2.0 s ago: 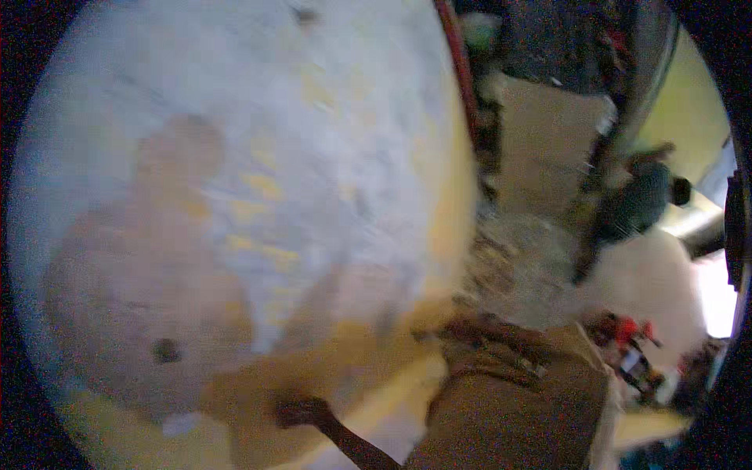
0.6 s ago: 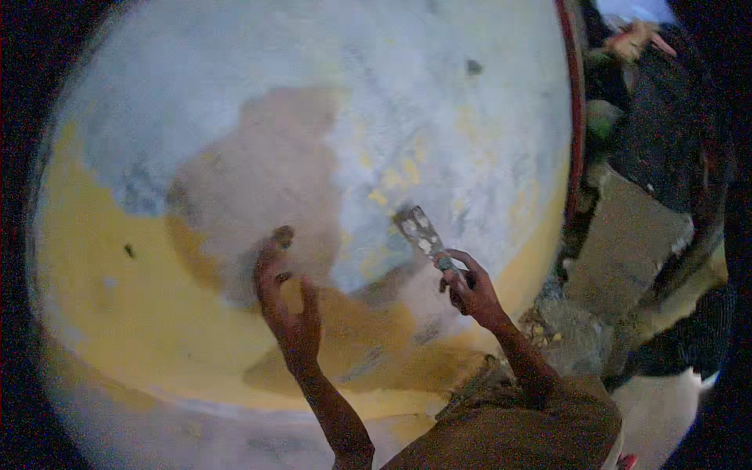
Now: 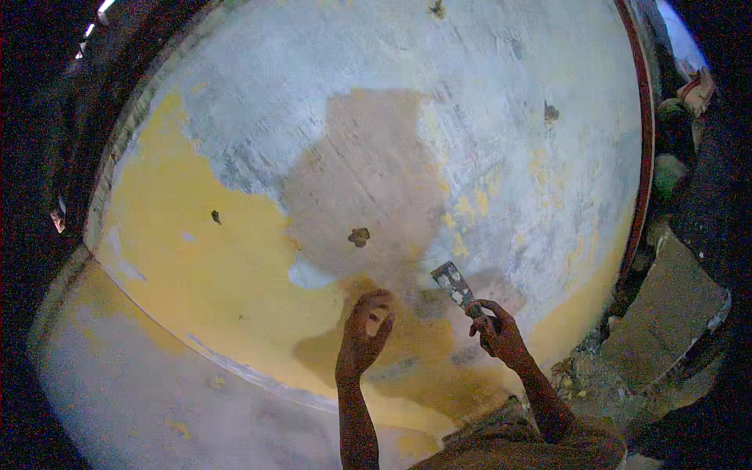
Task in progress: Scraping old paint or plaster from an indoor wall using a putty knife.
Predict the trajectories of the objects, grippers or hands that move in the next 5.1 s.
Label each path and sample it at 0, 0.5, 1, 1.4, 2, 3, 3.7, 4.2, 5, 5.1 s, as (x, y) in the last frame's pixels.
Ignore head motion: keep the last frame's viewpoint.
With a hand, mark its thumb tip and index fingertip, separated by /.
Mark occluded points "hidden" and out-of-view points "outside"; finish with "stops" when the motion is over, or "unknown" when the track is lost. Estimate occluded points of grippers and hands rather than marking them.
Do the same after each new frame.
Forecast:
paint-stained metal putty knife: (466, 301) (458, 316) (454, 194) (364, 177) (337, 212) (367, 248) (367, 260) (357, 265) (367, 281) (359, 279)
left hand: (394, 316)/(389, 300) (365, 393)/(364, 388) (355, 417)/(350, 405) (338, 407)/(317, 396) (340, 329)/(295, 319) (355, 325)/(306, 317) (353, 326)/(301, 317) (348, 325)/(295, 319) (336, 369)/(299, 352) (337, 368)/(299, 353)
right hand: (477, 318)/(474, 306) (472, 347)/(465, 315) (485, 229)/(472, 198) (397, 180)/(388, 166) (380, 222)/(355, 209) (391, 265)/(391, 249) (389, 273)/(381, 258) (381, 278)/(368, 260) (390, 293)/(385, 279) (384, 291)/(382, 278)

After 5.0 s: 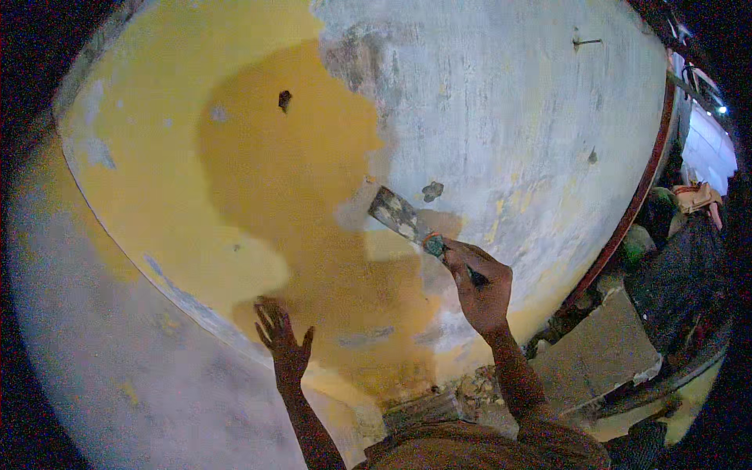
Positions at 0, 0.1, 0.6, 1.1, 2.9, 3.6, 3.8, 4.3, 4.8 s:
paint-stained metal putty knife: (425, 237) (416, 233) (419, 223) (424, 226) (404, 224) (416, 229) (416, 214) stops
left hand: (315, 326)/(278, 299) (314, 324)/(275, 300) (339, 307)/(279, 293) (346, 321)/(311, 300) (350, 319)/(294, 293) (345, 320)/(292, 297) unknown
right hand: (449, 256)/(445, 241) (444, 252)/(440, 238) (441, 238)/(435, 226) (445, 244)/(436, 231) (436, 242)/(429, 231) (433, 268)/(436, 241) (428, 256)/(428, 228) stops

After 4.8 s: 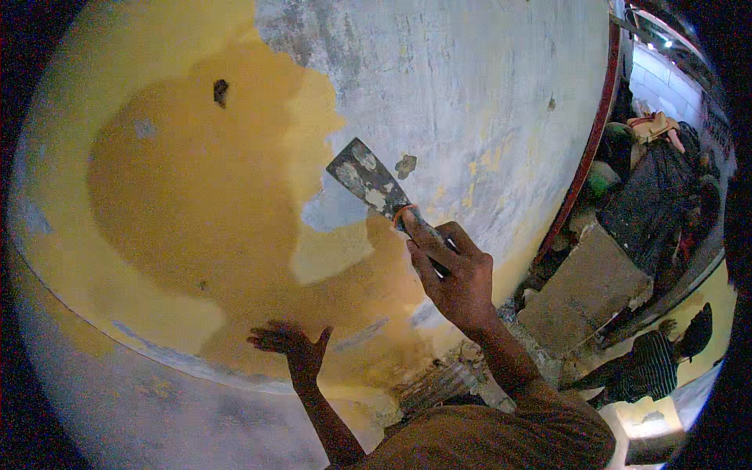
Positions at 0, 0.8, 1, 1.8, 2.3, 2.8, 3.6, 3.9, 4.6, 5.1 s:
paint-stained metal putty knife: (392, 204) (380, 194) (390, 201) (397, 205) (419, 211) (407, 196) (409, 188) (400, 170) (407, 204) (398, 220)
right hand: (418, 251)/(409, 217) (401, 245)/(392, 213) (415, 251)/(407, 219) (418, 250)/(407, 217) (442, 249)/(434, 221) (433, 233)/(422, 206) (433, 231)/(425, 201) (432, 213)/(420, 181) (438, 244)/(424, 214) (425, 258)/(410, 230)

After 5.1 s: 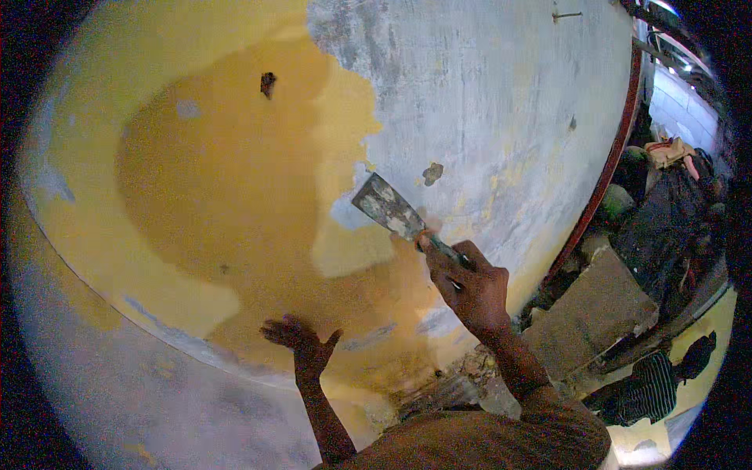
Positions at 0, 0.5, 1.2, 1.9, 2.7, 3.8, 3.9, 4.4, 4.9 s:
paint-stained metal putty knife: (414, 229) (402, 234) (371, 228) (401, 233) (383, 224) (387, 233) (383, 237) (373, 229) (388, 234)
left hand: (339, 332)/(285, 315) (340, 330)/(286, 312) (338, 334)/(284, 314) (340, 335)/(287, 317) (341, 338)/(292, 319) (285, 352)/(279, 344) (284, 339)/(249, 329) (299, 313)/(231, 313) (298, 324)/(233, 315)
right hand: (438, 270)/(426, 240) (428, 275)/(414, 245) (401, 272)/(382, 242) (431, 268)/(411, 243) (420, 261)/(399, 237) (413, 271)/(400, 243) (417, 275)/(403, 249) (407, 272)/(392, 241) (416, 274)/(400, 247)

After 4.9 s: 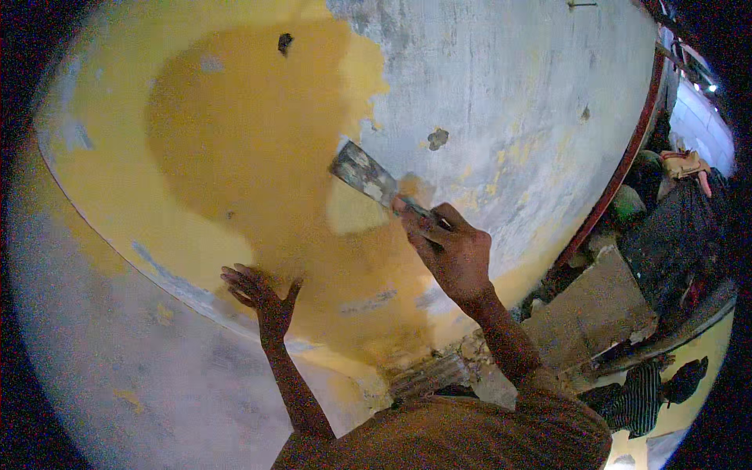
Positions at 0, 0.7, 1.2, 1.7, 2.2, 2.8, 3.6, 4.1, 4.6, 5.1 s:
paint-stained metal putty knife: (391, 195) (403, 172) (404, 170) (419, 176) (390, 185) (393, 190) (381, 171) (393, 172) (395, 167) (381, 158)
left hand: (299, 279)/(238, 265) (307, 272)/(249, 261) (303, 278)/(250, 267) (309, 279)/(259, 269) (298, 288)/(254, 274) (283, 292)/(266, 276) (301, 282)/(253, 266) (308, 282)/(257, 265) (315, 289)/(260, 266) (291, 310)/(258, 288)
right hand: (415, 236)/(401, 207) (436, 207)/(414, 184) (439, 204)/(408, 181) (453, 209)/(425, 185) (439, 219)/(400, 197) (428, 223)/(397, 200) (413, 208)/(390, 183) (420, 208)/(400, 181) (425, 208)/(408, 184) (410, 200)/(390, 169)

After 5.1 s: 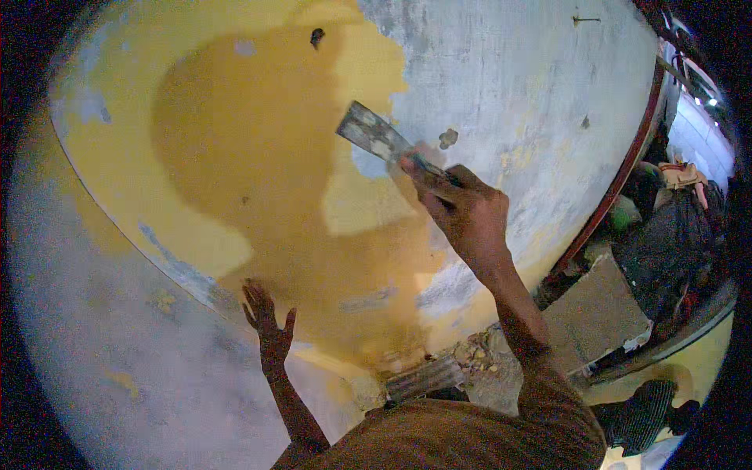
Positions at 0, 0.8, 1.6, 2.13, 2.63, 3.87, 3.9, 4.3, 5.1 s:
paint-stained metal putty knife: (401, 152) (427, 138) (420, 154) (410, 141) (417, 146) (384, 140) (387, 144) (375, 156) (382, 165)
left hand: (294, 309)/(262, 284) (298, 314)/(272, 289) (310, 304)/(278, 281) (314, 319)/(286, 294) (356, 367)/(349, 353) (341, 304)/(340, 292) (340, 306)/(339, 293) (344, 370)/(336, 359) (351, 357)/(347, 344)
right hand: (427, 194)/(410, 162) (455, 178)/(439, 158) (441, 198)/(432, 173) (433, 183)/(419, 152) (440, 183)/(426, 157) (421, 189)/(405, 163) (419, 190)/(403, 164) (409, 203)/(392, 177) (406, 214)/(395, 171)

